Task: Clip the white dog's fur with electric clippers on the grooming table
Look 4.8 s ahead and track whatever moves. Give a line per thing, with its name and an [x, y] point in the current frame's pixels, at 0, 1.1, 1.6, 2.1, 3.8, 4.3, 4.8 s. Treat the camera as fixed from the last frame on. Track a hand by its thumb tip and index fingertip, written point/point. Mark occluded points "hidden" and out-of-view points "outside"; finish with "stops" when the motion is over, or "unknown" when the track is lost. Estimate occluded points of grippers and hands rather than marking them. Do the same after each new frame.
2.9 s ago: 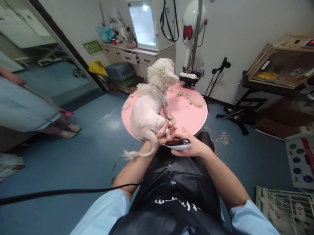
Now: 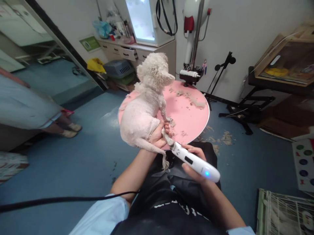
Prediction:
white and black electric clippers: [195, 163] [188, 179] [184, 177] [187, 174] [198, 114] [203, 128] [190, 134]
small white dog: [145, 110] [144, 110] [144, 111] [143, 112] [130, 116] [131, 109] [131, 109]
left hand: [164, 120]/[166, 124] [164, 121]/[165, 124] [165, 122]/[168, 125] [165, 122]/[166, 127] [158, 139]/[158, 138] [148, 150]/[145, 152] [141, 140]/[137, 141]
right hand: [183, 163]/[188, 152] [173, 179]/[187, 166] [171, 173]/[183, 164] [178, 167]/[181, 161] [197, 108]/[195, 112] [201, 123]/[197, 125] [183, 137]/[183, 130]

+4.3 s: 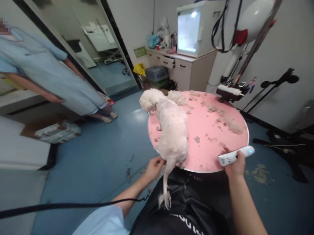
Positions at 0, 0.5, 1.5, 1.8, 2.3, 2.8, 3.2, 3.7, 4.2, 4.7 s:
white and black electric clippers: [236, 155] [225, 163] [218, 153] [216, 160] [219, 157] [214, 151] [215, 152] [217, 154] [219, 152] [220, 156]
small white dog: [171, 126] [171, 126] [182, 119] [181, 119] [177, 113] [173, 113] [172, 114] stops
left hand: [170, 161]/[167, 162] [166, 150]/[163, 150] [190, 144]/[196, 151] [188, 143]/[195, 151] [192, 141]/[195, 145] [195, 141]/[197, 147] [197, 143]/[197, 147] [197, 144]/[198, 146] [199, 143]/[201, 145] [198, 143]/[201, 146]
right hand: [235, 150]/[228, 150] [216, 164]/[216, 155] [213, 157]/[213, 151] [212, 162]/[210, 156] [213, 157]/[214, 155] [207, 151]/[209, 154] [206, 154]/[208, 157] [208, 154]/[209, 157] [214, 150]/[215, 153] [216, 151]/[216, 157]

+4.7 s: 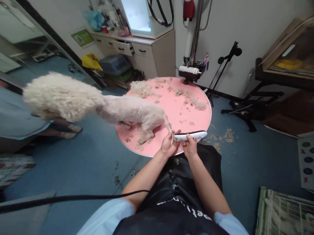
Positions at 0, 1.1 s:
left hand: [171, 131]/[173, 133] [159, 120]/[160, 120]
right hand: [186, 134]/[188, 138] [185, 140]/[187, 138]

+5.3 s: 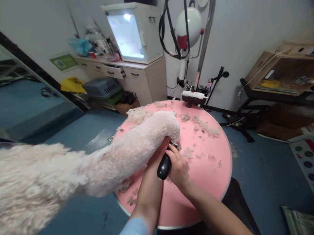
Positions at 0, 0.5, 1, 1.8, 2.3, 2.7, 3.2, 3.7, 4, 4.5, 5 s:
white and black electric clippers: [166, 163] [161, 164] [185, 156] [196, 139] [191, 155] [229, 169] [191, 205] [172, 160] [169, 157] [179, 155] [177, 155]
small white dog: hidden hidden [126, 149] [123, 152] [122, 150] [129, 151] [165, 174] [191, 161] [203, 159] [211, 162] [208, 164]
right hand: [171, 159]/[165, 150] [166, 158]/[160, 151] [178, 159]/[180, 149] [187, 141]/[189, 136] [191, 149]/[188, 148] [228, 170]/[219, 162] [184, 194]/[179, 192] [170, 166]/[170, 150] [170, 164]/[168, 150] [178, 162]/[176, 150] [176, 162]/[175, 148]

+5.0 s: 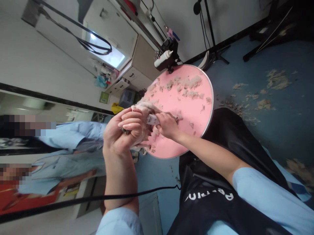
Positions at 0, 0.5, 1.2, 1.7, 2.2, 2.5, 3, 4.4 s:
white and black electric clippers: [155, 120] [151, 128] [149, 129] [153, 126] [148, 130] [149, 131] [151, 132] [150, 129]
small white dog: [141, 119] [142, 121] [139, 122] [138, 126] [136, 130] [137, 129] [140, 127] [136, 135]
left hand: [133, 111]/[130, 109] [134, 108]/[127, 106] [133, 109]/[119, 112] [132, 109]/[118, 111] [131, 110]/[118, 112] [132, 109]/[118, 112] [137, 110]/[123, 113] [127, 114]/[111, 117]
right hand: [156, 125]/[151, 117] [152, 132]/[149, 126] [150, 132]/[148, 131] [149, 131]/[150, 123] [147, 135]/[147, 127] [146, 137]/[147, 128] [146, 137]/[146, 126] [149, 135]/[150, 126]

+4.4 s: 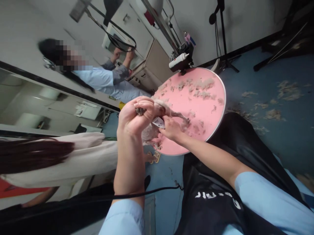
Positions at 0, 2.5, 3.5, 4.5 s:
white and black electric clippers: [160, 123] [175, 106] [161, 123] [145, 114]
small white dog: [153, 122] [143, 123] [143, 123] [140, 124]
left hand: [148, 101]/[135, 102] [158, 119]/[160, 119] [161, 118]/[162, 119] [159, 118]/[163, 118]
right hand: [159, 128]/[160, 121] [165, 118]/[172, 114] [161, 126]/[159, 122] [150, 122]/[149, 117]

